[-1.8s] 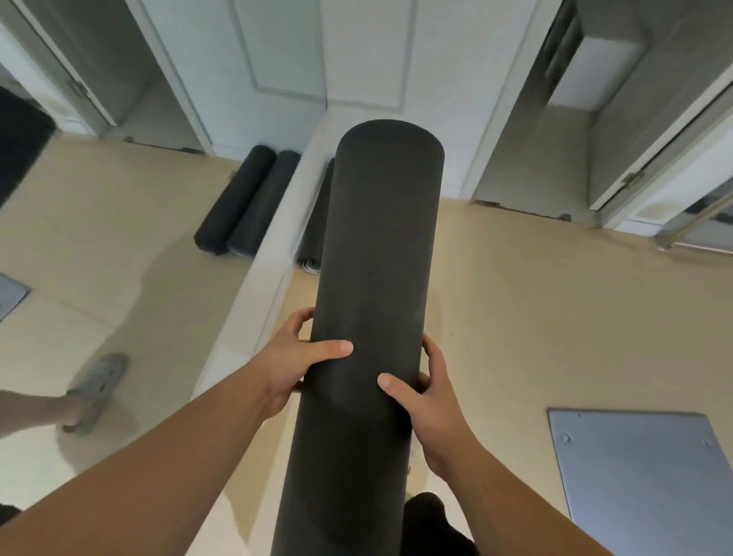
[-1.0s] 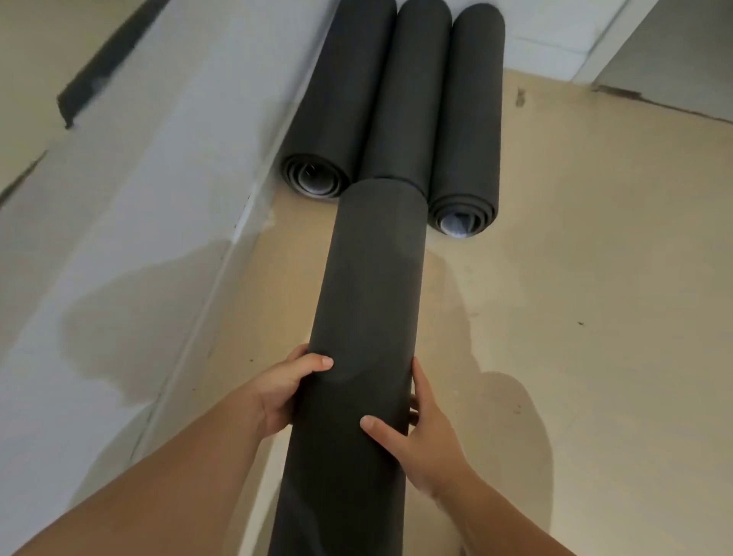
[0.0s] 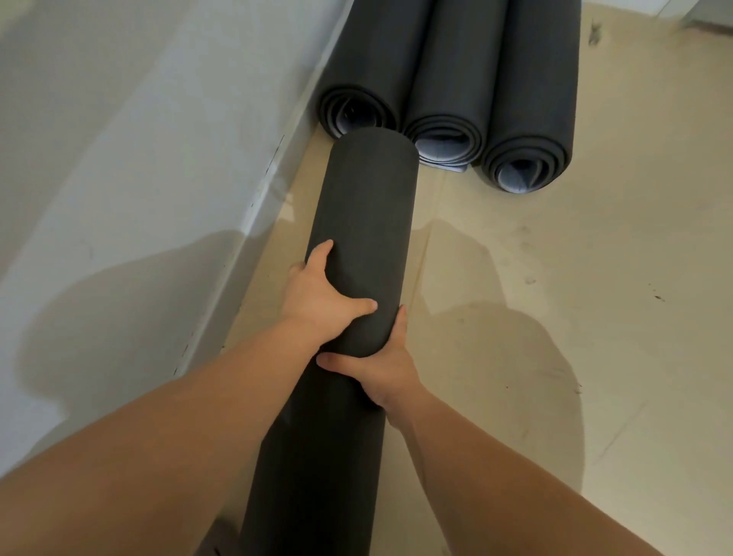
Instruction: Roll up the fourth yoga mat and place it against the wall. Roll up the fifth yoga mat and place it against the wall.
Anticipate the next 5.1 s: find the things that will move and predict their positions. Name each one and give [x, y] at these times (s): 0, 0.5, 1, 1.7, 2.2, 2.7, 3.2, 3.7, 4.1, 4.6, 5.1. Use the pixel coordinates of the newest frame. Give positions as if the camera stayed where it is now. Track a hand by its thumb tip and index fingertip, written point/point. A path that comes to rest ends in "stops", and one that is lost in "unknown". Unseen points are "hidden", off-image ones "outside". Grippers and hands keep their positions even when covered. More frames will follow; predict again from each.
rolled black yoga mat: [340, 338] [288, 286] [290, 276] [282, 253] [282, 253] hidden hidden hidden hidden hidden hidden
left hand: [375, 302]/[327, 237] [313, 269]/[300, 214] [332, 250]/[297, 198] unknown
right hand: [315, 364]/[401, 304] [263, 305]/[332, 259] [329, 314]/[406, 244] unknown

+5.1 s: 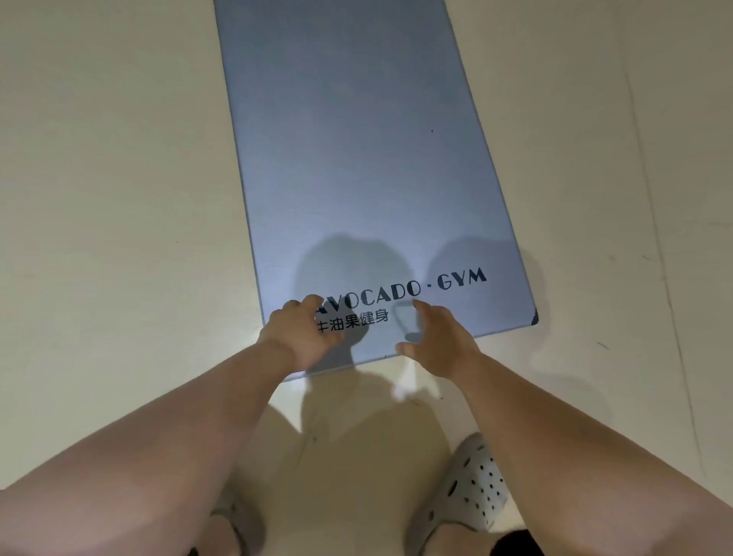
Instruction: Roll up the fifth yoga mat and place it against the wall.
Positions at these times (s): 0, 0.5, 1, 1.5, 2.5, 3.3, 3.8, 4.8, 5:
blue-grey yoga mat with black underside: [355, 143] [355, 143] [355, 143] [365, 170] [334, 169] [335, 191] [335, 199] [337, 217] [333, 217]
left hand: [339, 328]/[320, 299] [339, 352]/[331, 319] [350, 366]/[331, 326] [352, 366]/[342, 324] [291, 331]/[287, 336] [306, 344]/[314, 313] [304, 348]/[313, 317] [296, 359]/[301, 358] [306, 340]/[325, 335]
right hand: [395, 345]/[411, 302] [426, 356]/[405, 307] [427, 354]/[413, 304] [420, 339]/[423, 335] [360, 343]/[376, 346] [366, 342]/[357, 327] [374, 338]/[360, 299] [365, 354]/[360, 346] [369, 346]/[357, 333]

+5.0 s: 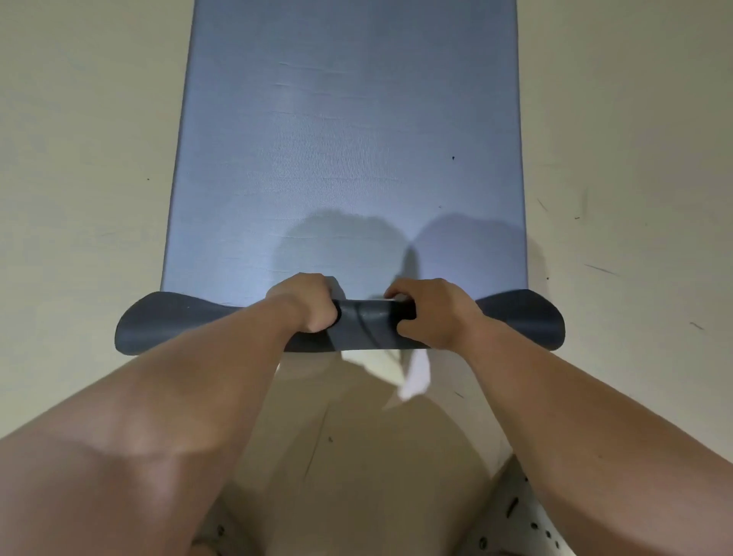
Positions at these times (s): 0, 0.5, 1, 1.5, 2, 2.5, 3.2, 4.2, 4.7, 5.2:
blue-grey yoga mat with black underside: [349, 166] [353, 170] [352, 171] [351, 151] [351, 133] [351, 122] [353, 106] [363, 183] [368, 172] [367, 142]
left hand: [320, 311]/[344, 306] [315, 304]/[321, 271] [322, 317]/[330, 276] [339, 303]/[349, 267] [377, 296]/[352, 214] [366, 251]/[344, 171] [330, 199]/[336, 144] [334, 313]/[351, 268] [364, 312]/[352, 245] [373, 289]/[351, 181]
right hand: [405, 320]/[389, 303] [399, 330]/[384, 270] [402, 321]/[394, 266] [403, 292]/[389, 280] [396, 263]/[391, 208] [380, 273]/[396, 182] [396, 202]/[365, 135] [375, 339]/[391, 250] [379, 299]/[388, 199] [382, 292]/[402, 213]

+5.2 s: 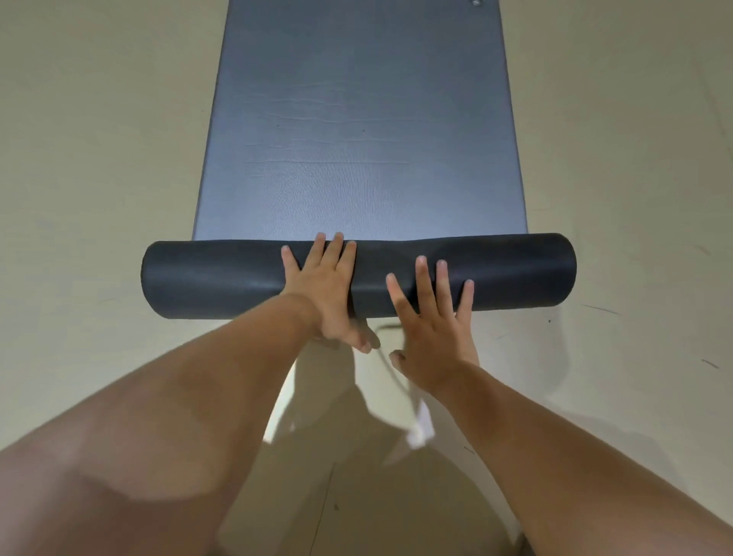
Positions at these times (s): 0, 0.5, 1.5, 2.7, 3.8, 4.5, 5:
blue-grey yoga mat with black underside: [361, 201] [360, 176] [359, 215] [356, 256] [365, 198] [353, 291] [359, 261]
left hand: [374, 345]/[347, 239] [362, 310]/[336, 220] [318, 309]/[335, 259] [351, 336]/[354, 245] [355, 271]/[350, 204] [335, 356]/[347, 287] [380, 350]/[337, 257]
right hand: [383, 346]/[397, 269] [369, 283]/[397, 181] [399, 298]/[382, 249] [364, 389]/[374, 296] [410, 263]/[396, 187] [351, 393]/[375, 303] [363, 254]/[385, 209]

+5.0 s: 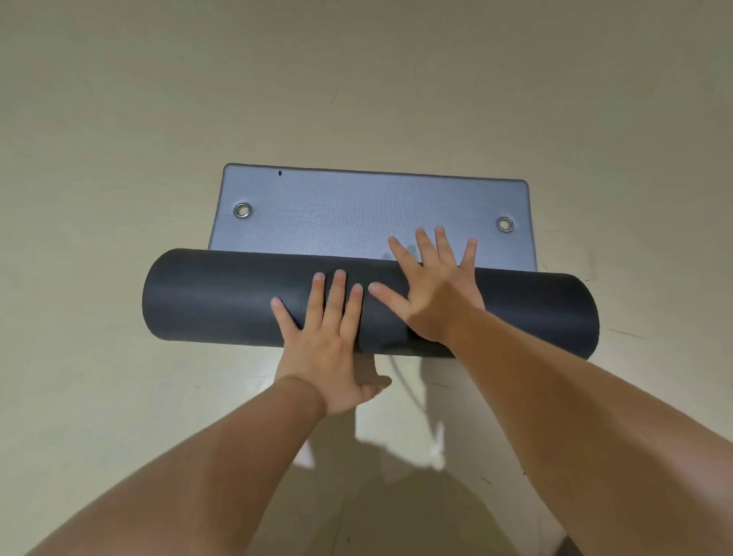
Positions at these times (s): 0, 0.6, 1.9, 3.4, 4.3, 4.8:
blue-grey yoga mat with black underside: [370, 287] [375, 245] [383, 349] [358, 335] hidden hidden
left hand: [391, 376]/[348, 283] [384, 300]/[367, 207] [375, 405]/[384, 327] [353, 310]/[295, 315] unknown
right hand: [374, 281]/[395, 235] [425, 300]/[417, 202] [465, 378]/[426, 291] [353, 373]/[389, 288] unknown

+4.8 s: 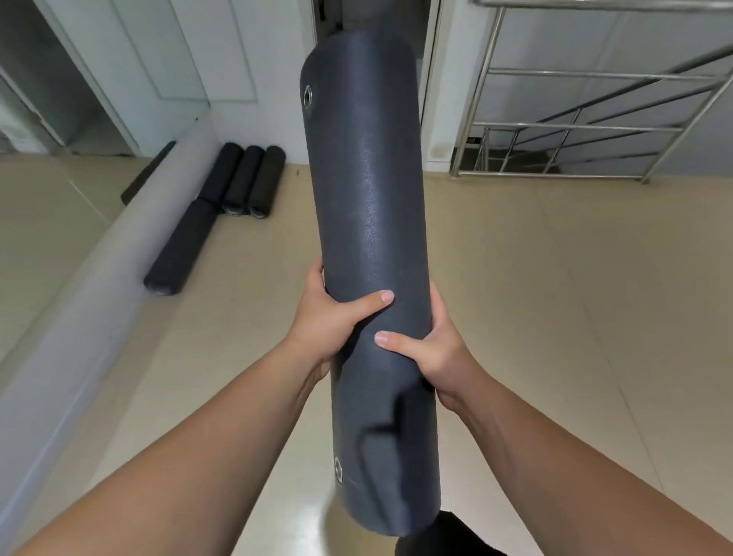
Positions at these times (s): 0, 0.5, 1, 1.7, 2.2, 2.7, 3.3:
blue-grey yoga mat with black underside: [376, 298] [284, 140] [210, 91] [206, 157] [217, 235] [216, 246] [207, 243]
left hand: [395, 300]/[349, 260] [296, 125]/[256, 109] [213, 87]/[187, 75] [205, 157]/[196, 152] [215, 238]/[214, 235] [211, 245]/[212, 246] [208, 255]/[200, 239]
right hand: [380, 341]/[401, 280] [304, 151]/[312, 130] [220, 88]/[239, 94] [201, 150]/[223, 160] [211, 232]/[230, 234] [207, 247]/[231, 244] [206, 245]/[226, 243]

